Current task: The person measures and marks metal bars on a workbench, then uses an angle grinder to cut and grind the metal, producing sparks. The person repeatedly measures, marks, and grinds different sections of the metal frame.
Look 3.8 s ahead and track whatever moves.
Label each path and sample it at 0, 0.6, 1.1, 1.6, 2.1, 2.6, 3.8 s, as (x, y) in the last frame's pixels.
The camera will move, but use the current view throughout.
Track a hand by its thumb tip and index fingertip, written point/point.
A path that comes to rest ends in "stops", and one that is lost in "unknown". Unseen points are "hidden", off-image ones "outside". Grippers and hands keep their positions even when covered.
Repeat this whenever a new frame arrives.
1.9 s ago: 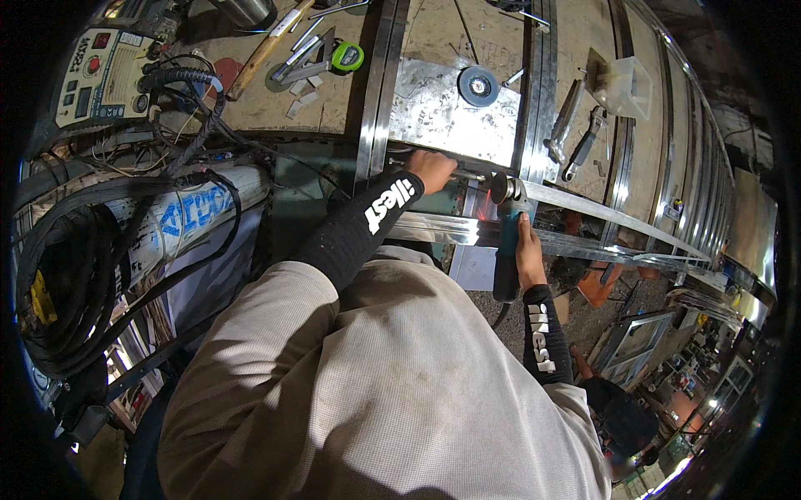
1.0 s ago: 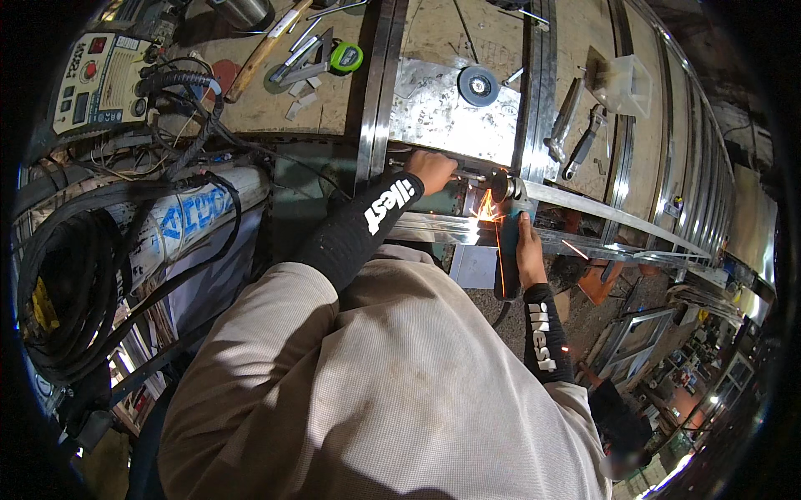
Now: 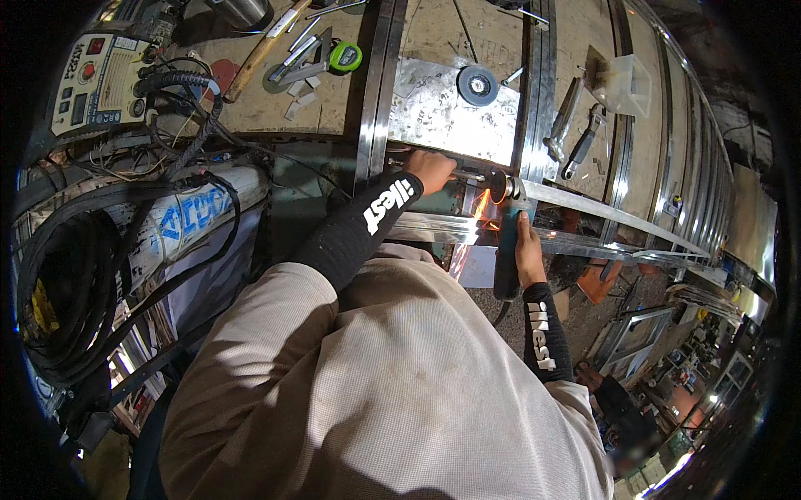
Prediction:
teal angle grinder: (509, 230) (508, 229) (508, 228) (507, 227) (507, 226) (506, 220) (539, 251)
steel locking pliers: (456, 172) (455, 173) (454, 172) (454, 172) (453, 171) (453, 177) (455, 190)
small flat metal piece: (484, 177) (484, 178) (483, 178) (482, 176) (482, 176) (480, 186) (500, 170)
left hand: (451, 178)/(443, 173) (449, 178)/(444, 171) (448, 178)/(444, 171) (451, 177)/(444, 171) (451, 175)/(443, 169) (443, 184)/(442, 176) (462, 208)/(466, 192)
right hand: (525, 213)/(509, 226) (525, 213)/(511, 223) (525, 212)/(512, 223) (523, 211)/(513, 221) (522, 211)/(510, 222) (524, 205)/(513, 212) (556, 255)/(543, 241)

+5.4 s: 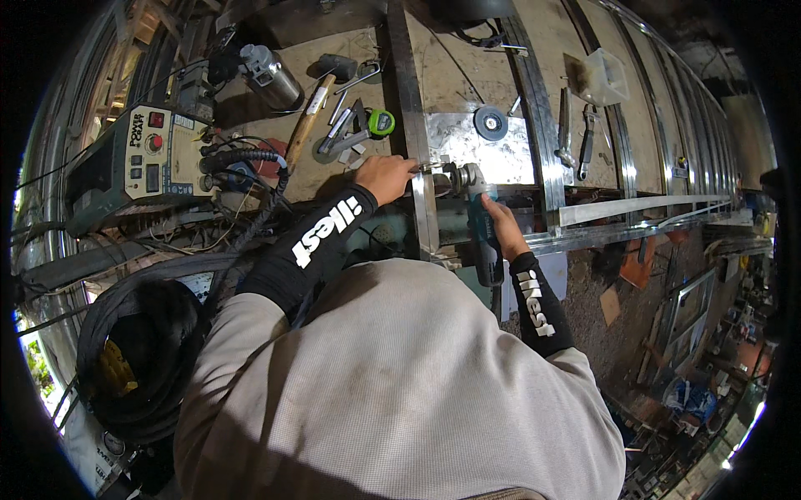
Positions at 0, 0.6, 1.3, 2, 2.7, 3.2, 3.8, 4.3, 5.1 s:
teal angle grinder: (481, 220) (480, 224) (485, 222) (486, 186) (494, 223) (500, 232) (490, 233) (459, 156) (462, 125)
steel locking pliers: (418, 169) (418, 173) (417, 168) (418, 168) (410, 168) (398, 186) (373, 192) (317, 224) (332, 217)
small flat metal piece: (448, 167) (449, 171) (445, 162) (446, 164) (441, 163) (421, 157) (408, 141) (327, 172) (330, 169)
left hand: (410, 177)/(412, 164) (411, 181)/(411, 171) (411, 177)/(412, 164) (411, 176)/(412, 164) (407, 177)/(410, 164) (400, 186)/(405, 179) (369, 173)/(404, 185) (330, 221)/(338, 217) (340, 221)/(338, 214)
right hand: (486, 196)/(475, 206) (484, 202)/(477, 209) (482, 202)/(486, 202) (470, 196)/(499, 192) (478, 227)/(498, 227) (483, 236)/(500, 235) (477, 239)/(494, 232) (466, 141)/(452, 155) (456, 165)/(468, 159)

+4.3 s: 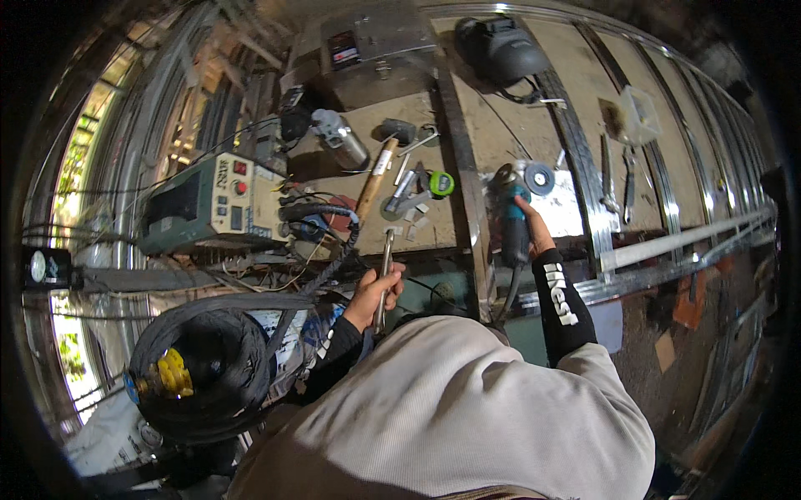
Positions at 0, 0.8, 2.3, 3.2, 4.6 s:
teal angle grinder: (512, 212) (514, 183) (515, 193) stops
steel locking pliers: (384, 275) (396, 270) (430, 258) (456, 261) (421, 249)
small flat metal piece: (394, 229) (396, 226) (427, 218) hidden hidden
left hand: (397, 272)/(403, 269) (405, 273)/(404, 267) (434, 271)/(435, 283) (426, 286)/(419, 297) (432, 242)/(420, 241)
right hand: (518, 198)/(506, 212) (510, 221)/(521, 215) (432, 265)/(429, 273) (455, 285)/(451, 286) (494, 310)/(488, 282)

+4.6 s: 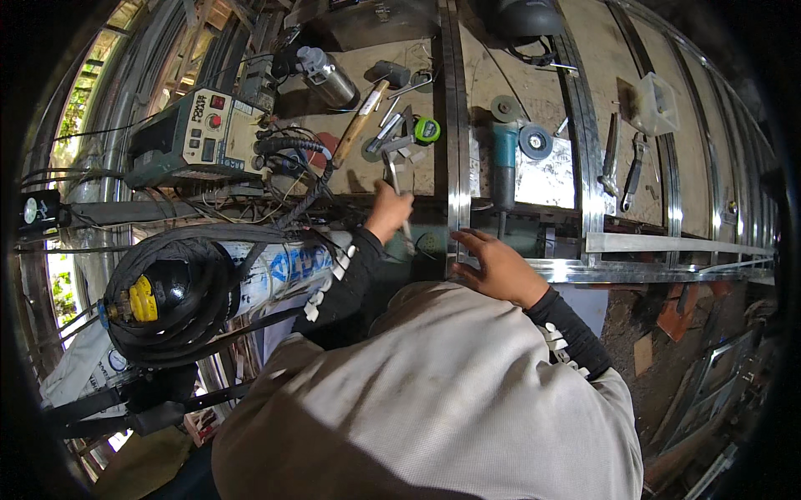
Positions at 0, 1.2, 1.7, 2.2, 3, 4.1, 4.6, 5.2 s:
steel locking pliers: (397, 194) (353, 147) stops
green tape measure: (427, 130) (427, 130) (427, 130) (432, 134) (543, 283) (625, 242) (612, 240) (603, 238)
marker pen: (388, 127) (402, 143) (393, 125) hidden hidden hidden hidden hidden
left hand: (411, 189)/(400, 186) (401, 155)/(396, 138) (398, 142)/(396, 128) (444, 153)/(447, 135) (530, 280)/(537, 256) (565, 223)/(563, 215) (574, 226)/(575, 216) (555, 226)/(556, 215)
right hand: (458, 268)/(457, 237) (463, 261)/(476, 250) (463, 257)/(476, 240) (523, 244)/(509, 240) (532, 303)/(553, 256) (624, 249)/(626, 227) (612, 248)/(615, 227) (598, 250)/(607, 226)

